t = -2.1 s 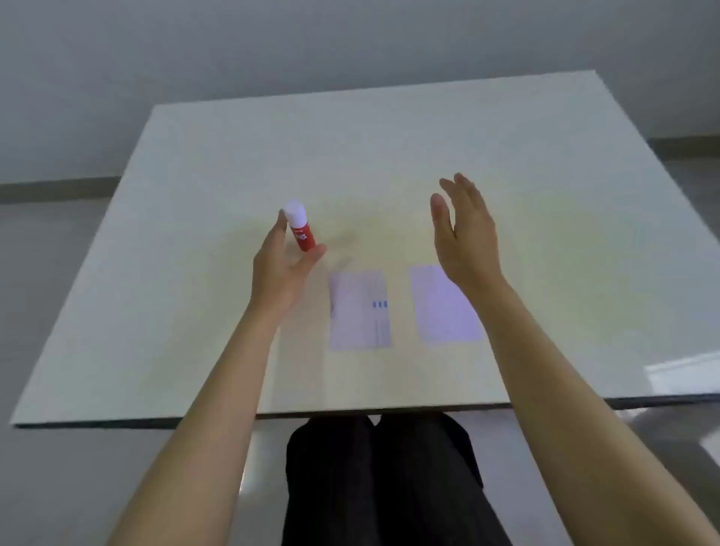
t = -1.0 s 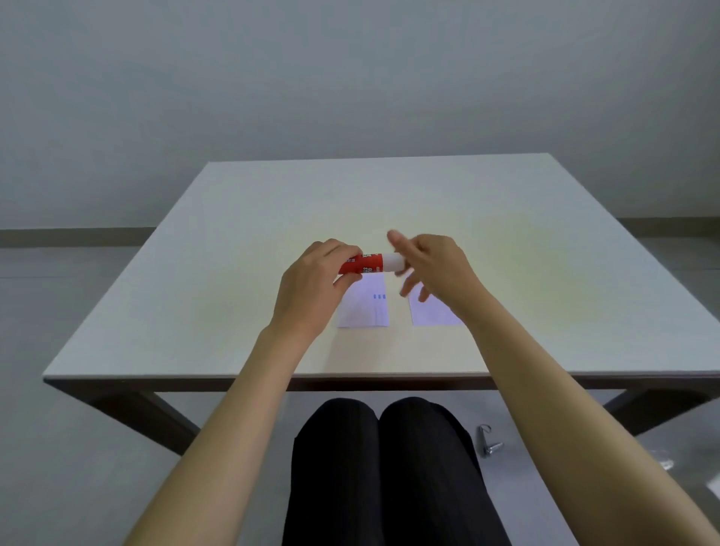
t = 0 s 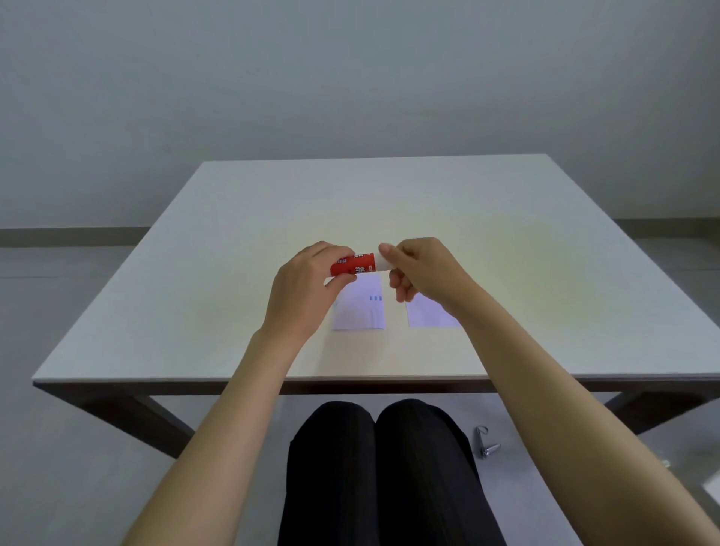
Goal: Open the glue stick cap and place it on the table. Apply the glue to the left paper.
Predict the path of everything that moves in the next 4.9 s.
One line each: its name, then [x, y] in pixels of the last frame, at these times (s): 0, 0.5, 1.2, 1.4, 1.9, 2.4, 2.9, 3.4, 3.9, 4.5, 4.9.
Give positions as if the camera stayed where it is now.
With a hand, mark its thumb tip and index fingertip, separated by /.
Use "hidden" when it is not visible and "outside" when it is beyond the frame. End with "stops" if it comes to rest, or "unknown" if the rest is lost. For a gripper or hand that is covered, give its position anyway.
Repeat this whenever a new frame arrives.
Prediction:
red and white glue stick: [354, 265] [333, 263] [344, 219] [348, 224] [354, 232] [344, 233] [353, 243] [403, 238] [368, 275] [366, 304] [387, 302]
white glue stick cap: [385, 261] [458, 247] [454, 256] stops
left hand: [351, 272]/[351, 254] [338, 269]/[338, 263] [360, 214]/[347, 221] [363, 220]/[356, 220] [369, 224]/[370, 225] [353, 227]/[352, 228] [361, 239]/[363, 238] [338, 285]/[330, 251] [344, 320]/[340, 273] stops
right hand: [379, 247]/[384, 270] [461, 251]/[458, 251] [367, 237]/[356, 241] [379, 229]/[363, 267] [381, 227]/[366, 258] [374, 244]/[365, 255] [383, 240]/[373, 276] [409, 231]/[409, 237] [365, 276]/[366, 275] [365, 306]/[357, 301] [386, 301]/[378, 298]

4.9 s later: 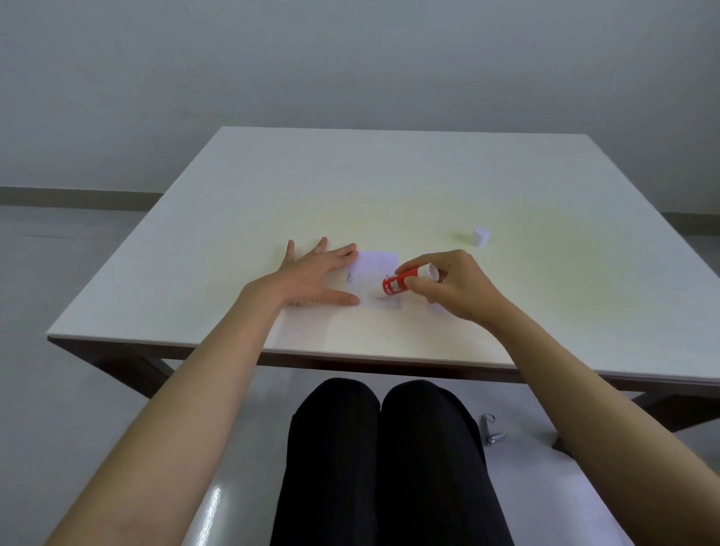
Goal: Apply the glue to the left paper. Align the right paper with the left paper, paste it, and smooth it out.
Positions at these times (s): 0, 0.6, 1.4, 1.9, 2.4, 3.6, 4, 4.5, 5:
red and white glue stick: [406, 280] [420, 265] [413, 244] [384, 232] [329, 205] [329, 214] stops
paper slip with printed text: [372, 279] [372, 279] [372, 279] [372, 279] [372, 279] [371, 267] [427, 231] [457, 244] [463, 269]
left hand: [360, 299]/[357, 248] [359, 298]/[356, 248] [357, 295]/[354, 245] [386, 224]/[385, 223] [338, 192]/[320, 203] [307, 209]/[293, 201] [393, 249]/[403, 254] [414, 252]/[418, 251] [421, 273]/[425, 277]
right hand: [405, 278]/[397, 275] [412, 263]/[406, 261] [424, 245]/[417, 241] [396, 244]/[377, 247] [367, 287]/[364, 277] [393, 290]/[393, 300] [453, 268]/[450, 275] [480, 264]/[475, 274] [481, 283]/[482, 291]

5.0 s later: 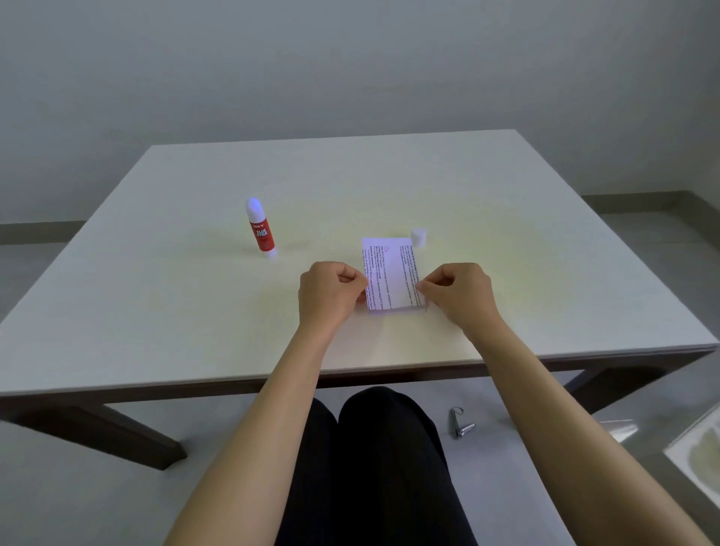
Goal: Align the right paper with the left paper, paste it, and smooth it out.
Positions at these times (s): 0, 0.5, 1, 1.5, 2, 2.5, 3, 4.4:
paper slip with printed text: [393, 274] [394, 279] [393, 282] [349, 283] [348, 282] [324, 294] stops
left hand: [360, 280]/[365, 283] [362, 285]/[366, 289] [372, 286]/[371, 260] [338, 306]/[331, 260] [343, 313]/[333, 259] [342, 301]/[336, 260] [343, 305]/[337, 258] [344, 307]/[335, 257]
right hand: [420, 283]/[421, 291] [426, 290]/[426, 298] [428, 291]/[427, 302] [382, 291]/[383, 284] [380, 289]/[388, 278] [380, 297]/[372, 264] [344, 279]/[348, 246] [338, 312]/[336, 274]

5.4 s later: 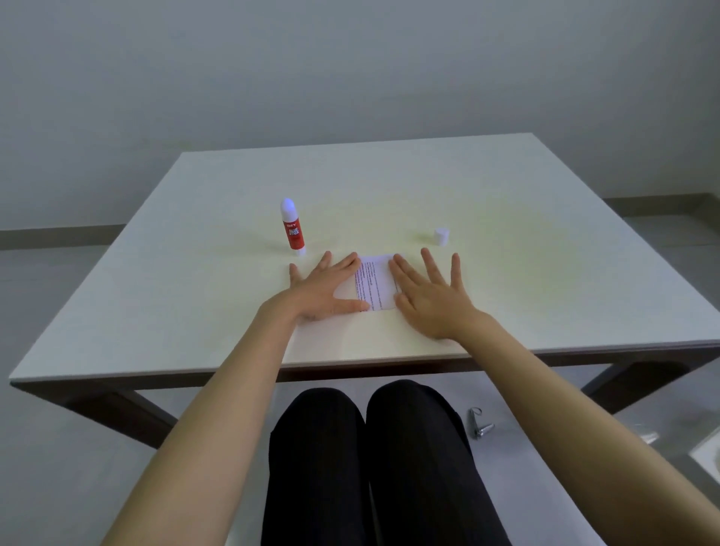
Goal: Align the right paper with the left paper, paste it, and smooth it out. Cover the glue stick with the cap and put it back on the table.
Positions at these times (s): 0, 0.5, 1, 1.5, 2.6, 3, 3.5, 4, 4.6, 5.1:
red and white glue stick: [294, 229] [294, 229] [329, 228] [341, 224] [329, 217] [315, 231] [315, 233] [330, 235] [330, 238] [331, 245]
white glue stick cap: [441, 235] [441, 235] [441, 235] [441, 235] [441, 235] [430, 233] [414, 229] [371, 220] [369, 214] [356, 232]
left hand: [369, 304]/[358, 254] [299, 233]/[278, 215] [326, 222]/[333, 216] [339, 215]/[345, 210] [328, 209]/[336, 205] [317, 220]/[317, 242] [327, 237]/[333, 218] [342, 242]/[346, 220] [340, 247]/[346, 224] [346, 252]/[351, 233]
right hand: [398, 288]/[394, 255] [390, 291]/[391, 250] [366, 230]/[336, 267] [360, 229]/[356, 244] [356, 231]/[331, 251] [376, 232]/[382, 193] [411, 231]/[412, 211] [366, 225]/[366, 174] [367, 218]/[364, 168] [357, 235]/[346, 190]

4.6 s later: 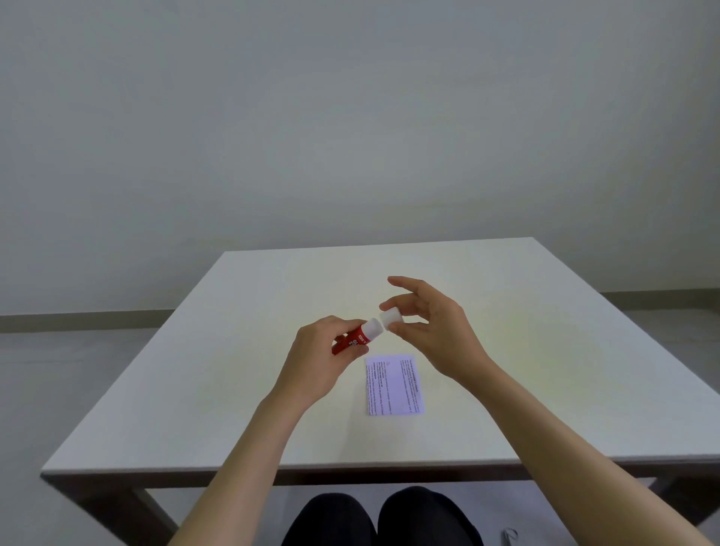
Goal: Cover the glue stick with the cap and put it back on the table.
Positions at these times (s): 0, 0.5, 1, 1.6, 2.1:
red and white glue stick: [356, 337] [357, 343] [360, 346] [331, 312] [334, 323]
white glue stick cap: [391, 317] [380, 334] [382, 340] [328, 293] [332, 306]
left hand: [364, 345]/[370, 323] [370, 350]/[375, 332] [374, 352]/[378, 334] [332, 311]/[325, 306] [333, 325]/[328, 318]
right hand: [389, 320]/[387, 279] [381, 336]/[371, 297] [376, 325]/[400, 346] [403, 315]/[401, 322] [432, 323]/[425, 326]

